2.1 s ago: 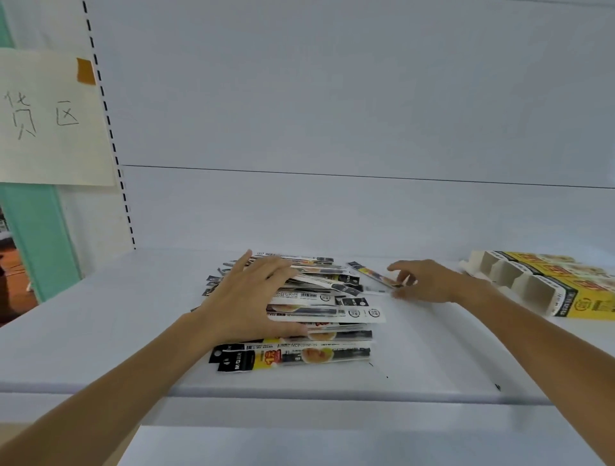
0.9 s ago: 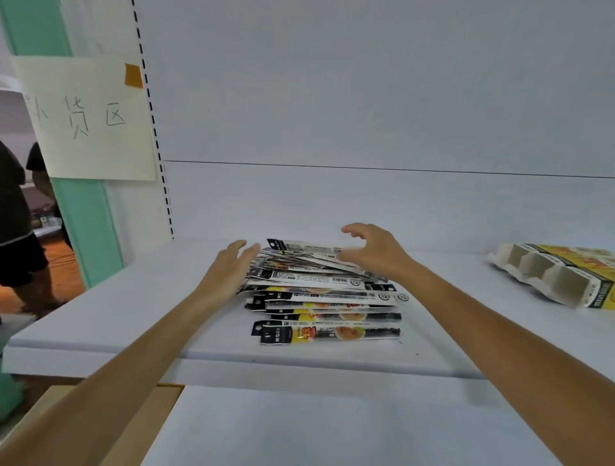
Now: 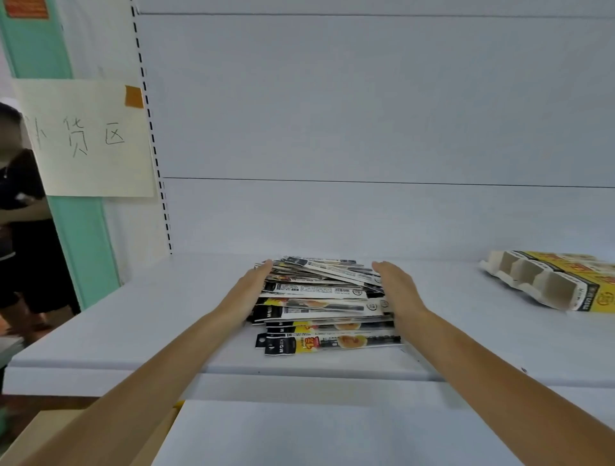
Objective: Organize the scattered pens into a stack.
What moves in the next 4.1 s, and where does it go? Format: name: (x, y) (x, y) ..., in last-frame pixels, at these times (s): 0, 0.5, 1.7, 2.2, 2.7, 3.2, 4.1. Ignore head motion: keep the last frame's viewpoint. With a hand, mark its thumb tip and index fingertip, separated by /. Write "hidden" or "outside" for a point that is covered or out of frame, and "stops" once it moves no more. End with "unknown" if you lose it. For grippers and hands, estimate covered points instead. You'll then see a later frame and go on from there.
pile of packaged pen refills: (325, 303) (326, 303) (329, 290) (325, 296) (318, 302) (320, 302) (320, 296)
left hand: (273, 258)/(278, 265) (327, 349)/(322, 282) (325, 329)/(315, 272) (297, 247)/(293, 238) (280, 261)/(279, 260) (291, 273)/(260, 244) (337, 292)/(335, 273)
right hand: (372, 262)/(369, 266) (358, 270)/(365, 251) (344, 248)/(340, 247) (361, 241)/(350, 231) (322, 271)/(325, 259) (318, 275)/(312, 259) (324, 260)/(325, 261)

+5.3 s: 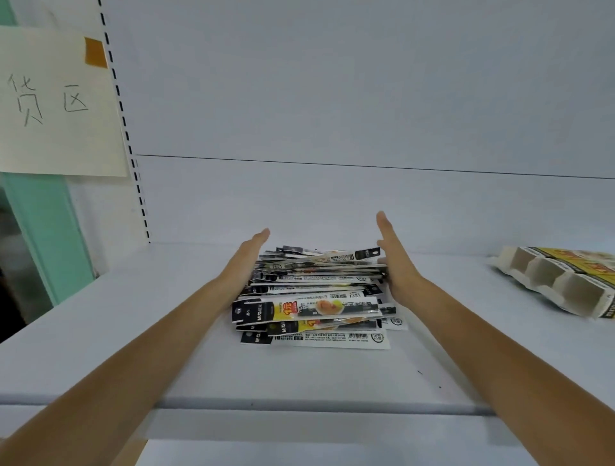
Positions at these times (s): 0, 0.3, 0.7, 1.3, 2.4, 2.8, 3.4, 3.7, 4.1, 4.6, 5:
pile of packaged pen refills: (315, 293) (305, 295) (301, 300) (301, 300) (299, 273) (301, 283) (295, 277) stops
small bunch of packaged pen refills: hidden hidden hidden hidden hidden hidden (290, 315) (286, 260) (211, 305) (209, 294) (236, 286)
left hand: (268, 227)/(264, 228) (282, 245)/(261, 237) (251, 226)/(247, 229) (250, 238)/(241, 238) (278, 307)/(289, 276) (296, 298)/(274, 272) (239, 277)/(231, 262) (231, 268)/(210, 265) (212, 267)/(232, 279) (208, 261)/(225, 270) (265, 254)/(259, 281)
right hand: (381, 214)/(375, 216) (335, 252)/(349, 256) (358, 223)/(364, 235) (385, 239)/(385, 248) (322, 307)/(317, 270) (332, 261)/(346, 257) (331, 310)/(325, 292) (329, 273)/(332, 285) (318, 297)/(320, 299) (300, 315)/(297, 298) (272, 278)/(267, 280)

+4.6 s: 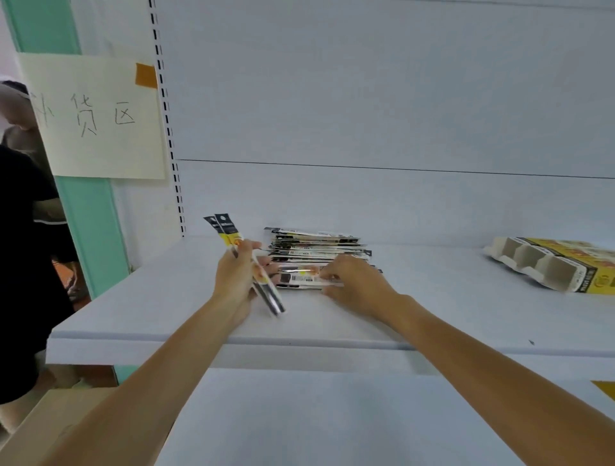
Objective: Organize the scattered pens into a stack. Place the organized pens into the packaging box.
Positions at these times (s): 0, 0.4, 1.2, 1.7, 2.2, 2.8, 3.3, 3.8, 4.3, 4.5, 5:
small bunch of packaged pen refills: (250, 266) (274, 257) (460, 280) (566, 278) (515, 267) (536, 278) (562, 281) (546, 282) (569, 283) stops
yellow pen packaging box: (584, 276) (584, 276) (584, 276) (584, 276) (568, 281) (560, 281) (562, 282) (562, 281) (562, 283) (561, 284) (556, 280)
left hand: (249, 240)/(263, 247) (296, 232)/(292, 254) (488, 296)/(477, 253) (568, 275)/(552, 276) (545, 251)/(524, 255) (522, 266)/(518, 267) (569, 282)/(571, 261) (546, 275)/(533, 275) (573, 282)/(571, 286) (590, 285)/(558, 270) (474, 274)/(477, 265)
right hand: (322, 286)/(318, 274) (302, 250)/(298, 252) (499, 288)/(504, 294) (601, 239)/(587, 250) outside outside outside outside outside outside (589, 218)/(584, 204)

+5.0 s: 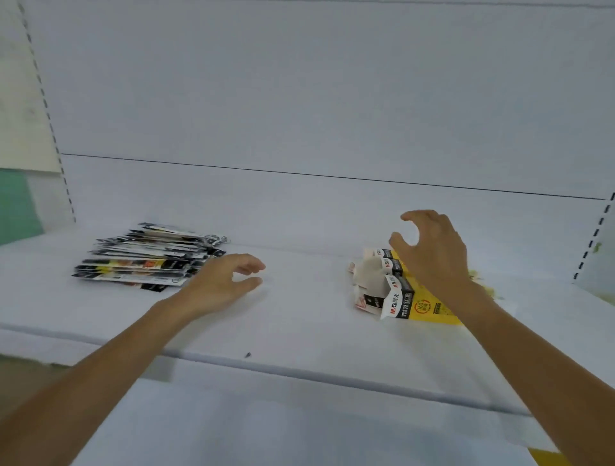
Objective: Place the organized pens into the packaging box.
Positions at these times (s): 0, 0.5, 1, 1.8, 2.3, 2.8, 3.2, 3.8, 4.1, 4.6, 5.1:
small bunch of packaged pen refills: hidden (128, 263) (119, 237) (70, 225) (79, 211) (80, 214) (99, 214) (156, 208) (241, 243) (328, 265) (339, 283)
left hand: (261, 280)/(267, 271) (94, 272)/(92, 255) (92, 231)/(80, 220) (77, 229)/(83, 229) (83, 211)/(94, 220) (74, 211)/(95, 223) (108, 212)/(113, 222) (176, 216)/(186, 229) (232, 244)/(244, 190) (334, 258)/(323, 262) (347, 269)/(323, 285)
right hand: (395, 229)/(402, 213) (152, 266)/(159, 254) (166, 235)/(175, 247) (161, 244)/(166, 256) (116, 247)/(123, 243) (147, 236)/(156, 241) (109, 226)/(111, 242) (151, 254)/(162, 230) (267, 262)/(266, 263) (365, 222)/(364, 242) (495, 286)/(493, 296)

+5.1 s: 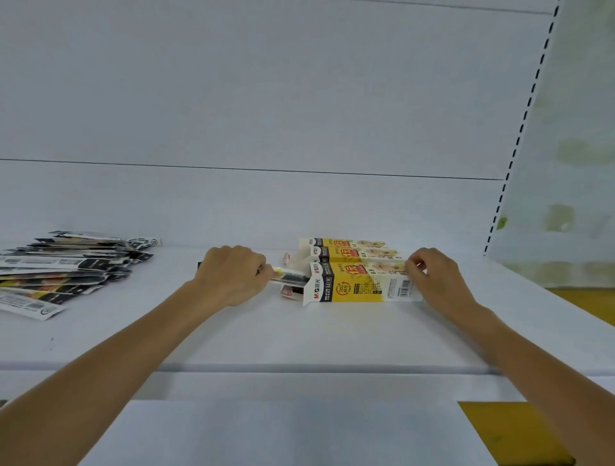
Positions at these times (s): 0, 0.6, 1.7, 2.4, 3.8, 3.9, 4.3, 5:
small bunch of packaged pen refills: (264, 273) (288, 283) hidden hidden hidden hidden hidden hidden
yellow pen packaging box: (363, 282) (360, 281) (358, 280) (360, 284) outside outside stops
left hand: (270, 258)/(248, 277) (265, 278)/(268, 280) (294, 287)/(295, 296) (291, 276)/(296, 276) outside/(3, 278) (6, 284)/(18, 277) outside/(18, 275) outside
right hand: (410, 263)/(410, 272) (412, 261)/(411, 269) (411, 260)/(412, 269) (414, 260)/(410, 262) (90, 221)/(95, 196) (87, 242)/(89, 227) (52, 274)/(64, 274) outside/(17, 247)

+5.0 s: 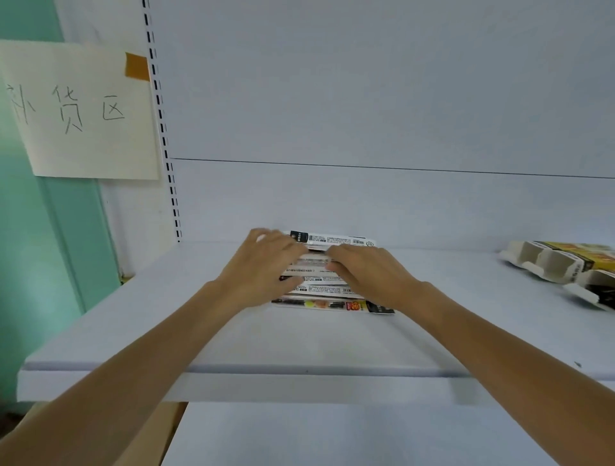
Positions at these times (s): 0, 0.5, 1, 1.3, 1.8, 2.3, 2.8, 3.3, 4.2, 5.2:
small bunch of packaged pen refills: hidden (263, 247) (307, 248) (328, 261) (403, 265) (525, 276) (559, 284) (557, 288) hidden hidden
yellow pen packaging box: (598, 290) (598, 290) (598, 290) (598, 290) (598, 290) (598, 290) outside outside outside outside
left hand: (303, 269)/(304, 246) (260, 247)/(267, 254) (296, 264)/(301, 255) (300, 264)/(325, 244) (408, 268)/(397, 264) (543, 271)/(520, 277) (586, 276)/(563, 277) (528, 275)/(507, 275) (590, 286)/(583, 283) (598, 301)/(560, 275)
right hand: (327, 259)/(326, 252) (333, 285)/(337, 292) (306, 256)/(328, 257) (354, 282)/(347, 252) (429, 235)/(418, 241) outside outside outside outside outside

